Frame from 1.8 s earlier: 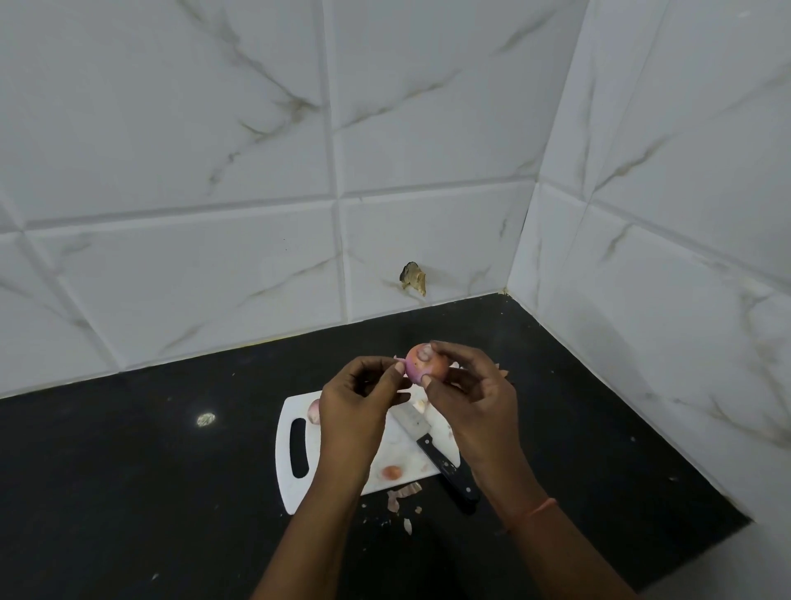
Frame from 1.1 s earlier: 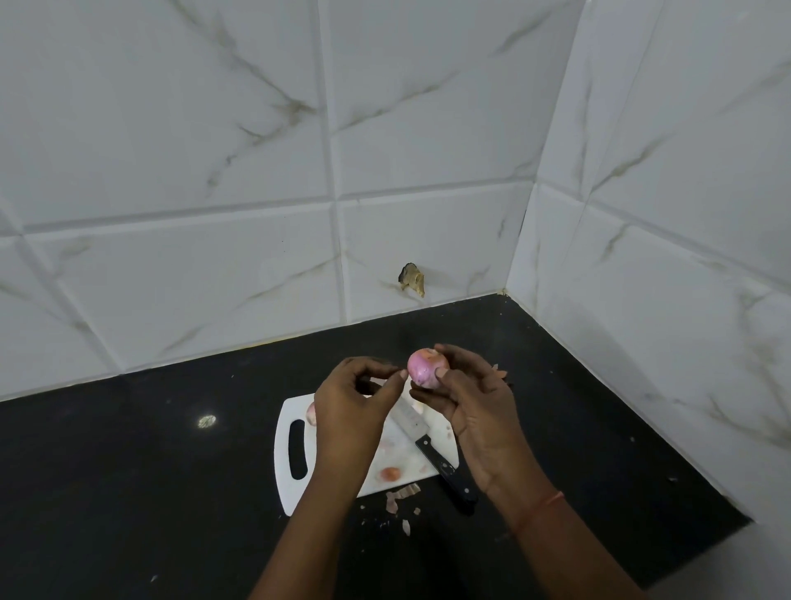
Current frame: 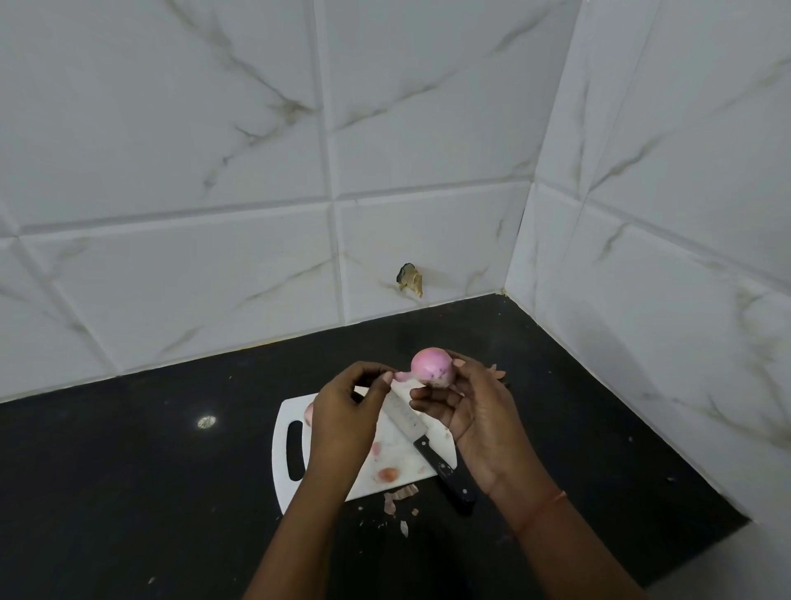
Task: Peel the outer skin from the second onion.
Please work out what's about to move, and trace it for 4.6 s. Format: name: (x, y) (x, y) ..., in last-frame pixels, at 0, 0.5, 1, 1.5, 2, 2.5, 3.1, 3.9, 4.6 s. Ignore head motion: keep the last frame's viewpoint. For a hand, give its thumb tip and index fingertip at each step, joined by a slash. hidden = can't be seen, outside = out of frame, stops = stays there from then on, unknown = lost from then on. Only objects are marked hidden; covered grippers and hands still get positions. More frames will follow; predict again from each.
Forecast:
left hand: (386, 375)/(394, 373) (370, 378)/(390, 369) (402, 371)/(413, 360) (395, 376)/(420, 358) (411, 376)/(423, 359) (407, 378)/(430, 361) (412, 375)/(411, 368) (402, 374)/(409, 364) (403, 366)/(405, 360)
right hand: (453, 363)/(432, 357) (448, 369)/(428, 354) (439, 371)/(421, 353) (443, 367)/(419, 347) (422, 390)/(416, 351) (421, 396)/(414, 356) (415, 391)/(419, 350) (409, 393)/(422, 356) (412, 393)/(427, 352)

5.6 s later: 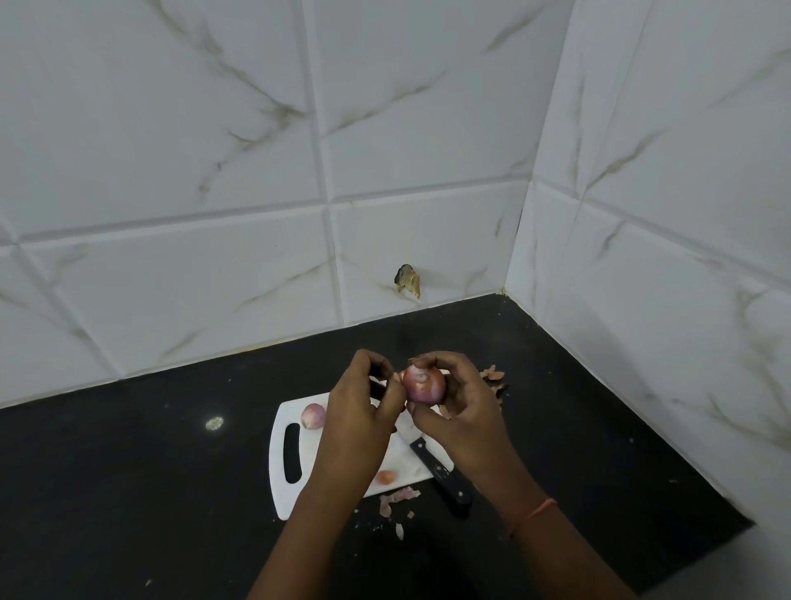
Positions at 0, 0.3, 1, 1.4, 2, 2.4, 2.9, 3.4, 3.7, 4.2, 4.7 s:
small red onion: (424, 385) (430, 376) (427, 368) (424, 375) (424, 378) (422, 379) (418, 379) (419, 379) (420, 378) (403, 371) (391, 373)
left hand: (398, 377)/(397, 378) (386, 375)/(389, 381) (402, 385)/(410, 360) (399, 377)/(400, 370) (377, 372)/(392, 367) (385, 382)/(397, 356) (409, 395)/(402, 369) (411, 393)/(408, 365) (407, 395)/(402, 387) (404, 382)/(405, 348) (401, 388)/(392, 349)
right hand: (409, 408)/(415, 365) (432, 384)/(423, 355) (439, 359)/(419, 354) (445, 354)/(413, 368) (432, 372)/(422, 366) (416, 395)/(426, 360) (413, 394)/(424, 362) (415, 390)/(424, 360) (415, 389)/(423, 360) (420, 369)/(422, 347) (417, 375)/(417, 370)

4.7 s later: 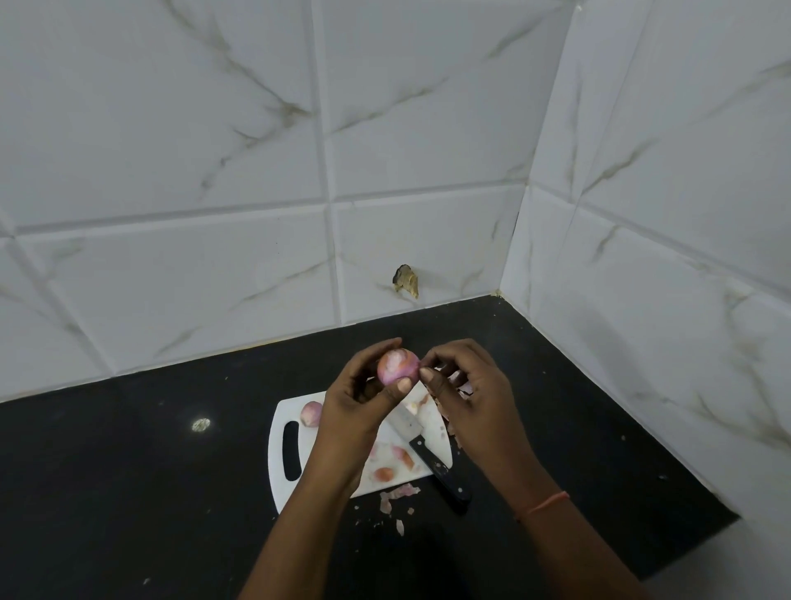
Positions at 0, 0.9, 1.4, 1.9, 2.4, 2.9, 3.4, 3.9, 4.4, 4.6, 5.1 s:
small red onion: (398, 369) (384, 371) (383, 371) (384, 372) (383, 373) (376, 370) (371, 370) (376, 379) (378, 373) (380, 369) (382, 367)
left hand: (408, 384)/(399, 345) (363, 354)/(392, 348) (371, 358)/(391, 349) (372, 356)/(392, 348) (369, 355)/(387, 348) (359, 352)/(378, 346) (344, 352)/(378, 364) (352, 359)/(398, 371) (355, 352)/(393, 367) (359, 354)/(383, 364) (376, 368)/(373, 359)
right hand: (424, 371)/(424, 365) (418, 369)/(413, 365) (389, 386)/(398, 341) (392, 385)/(396, 360) (398, 372)/(392, 356) (397, 378)/(394, 380) (438, 370)/(425, 360) (407, 367)/(402, 364) (392, 379)/(392, 358) (398, 370)/(396, 363) (406, 360)/(401, 360)

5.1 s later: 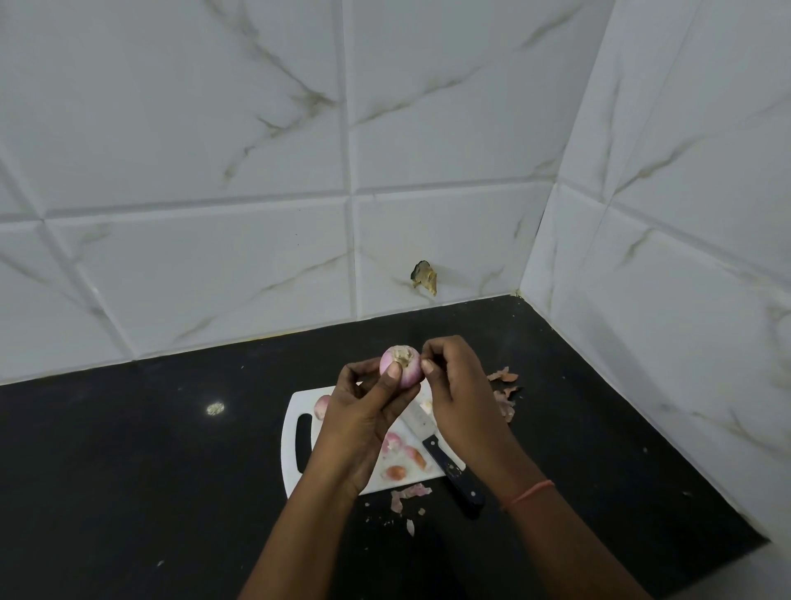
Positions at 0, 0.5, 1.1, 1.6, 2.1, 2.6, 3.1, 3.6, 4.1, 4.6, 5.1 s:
small red onion: (400, 366) (392, 361) (394, 377) (390, 388) (385, 389) (385, 392) (388, 394) (385, 393) (385, 392) (383, 395) (382, 402)
left hand: (395, 367)/(391, 358) (383, 357)/(394, 347) (385, 354)/(398, 368) (377, 348)/(396, 379) (378, 343)/(394, 390) (383, 346)/(398, 385) (387, 347)/(395, 391) (385, 344)/(389, 390) (384, 344)/(392, 391) (382, 349)/(387, 395) (389, 357)/(396, 401)
right hand: (425, 360)/(420, 360) (410, 376)/(414, 357) (418, 364)/(413, 358) (409, 376)/(405, 375) (405, 385)/(399, 382) (403, 385)/(399, 376) (407, 387)/(404, 376) (405, 384)/(399, 374) (404, 380)/(395, 365) (402, 387)/(398, 383) (392, 395)/(395, 390)

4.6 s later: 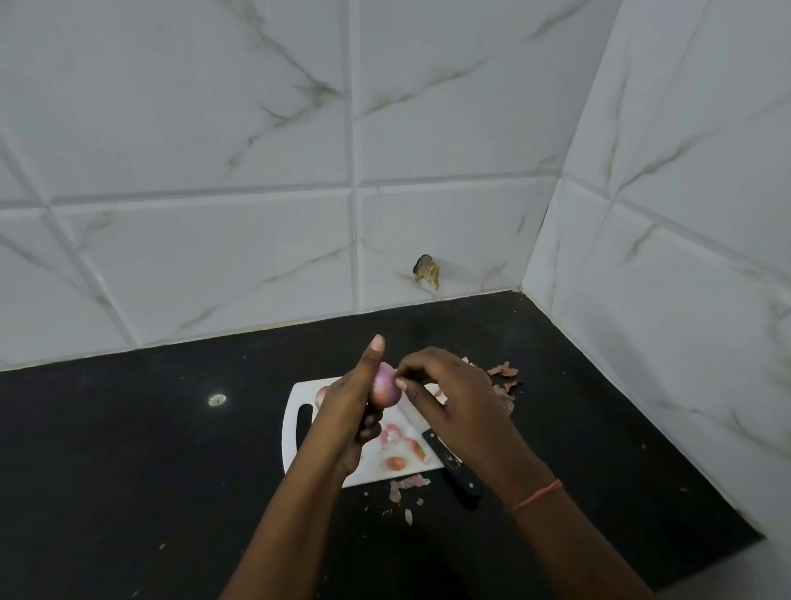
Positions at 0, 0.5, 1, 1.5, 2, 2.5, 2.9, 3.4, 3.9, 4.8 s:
small red onion: (383, 385) (382, 392) (381, 386) (377, 376) (378, 377) (394, 373) (400, 375) (392, 370) (394, 373) (384, 369)
left hand: (383, 339)/(387, 385) (390, 348)/(397, 392) (375, 342)/(399, 383) (373, 344)/(390, 386) (364, 342)/(388, 379) (387, 363)/(402, 370) (395, 367)/(411, 369) (391, 359)/(399, 365) (386, 364)/(405, 372) (380, 359)/(391, 361)
right hand: (403, 377)/(398, 373) (392, 385)/(395, 380) (444, 369)/(426, 382) (368, 370)/(380, 373) (448, 391)/(428, 387) (420, 376)/(418, 365) (418, 376)/(418, 367) (405, 366)/(408, 363) (418, 360)/(416, 358) (397, 370)/(402, 366)

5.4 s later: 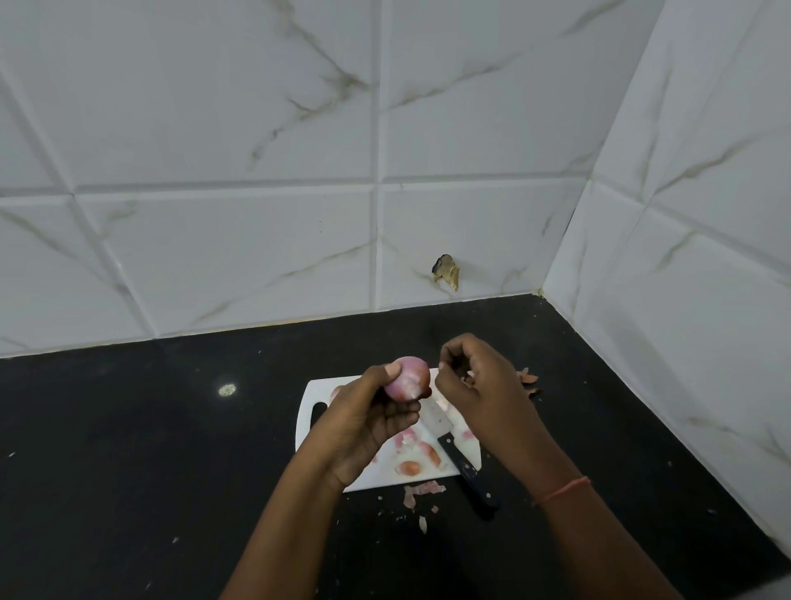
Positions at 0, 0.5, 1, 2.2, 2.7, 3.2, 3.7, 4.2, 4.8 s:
small red onion: (407, 379) (409, 370) (407, 382) (400, 371) (398, 369) (393, 368) (388, 365) (390, 368) (391, 374)
pale pink piece of onion skin: hidden hidden hidden hidden (421, 348) (429, 351) (436, 368) (394, 481) (394, 481)
left hand: (400, 369)/(417, 375) (401, 365)/(417, 365) (406, 362)/(420, 362) (416, 385)/(411, 348) (399, 373)/(408, 340) (383, 353)/(410, 344) (393, 361)/(392, 344) (405, 366)/(397, 344) (379, 340)/(411, 364)
right hand: (437, 369)/(437, 368) (425, 362)/(421, 350) (421, 369)/(421, 359) (418, 367)/(417, 362) (432, 355)/(432, 352) (444, 354)/(440, 349) (443, 359)/(423, 346) (419, 363)/(413, 348) (406, 373)/(404, 360)

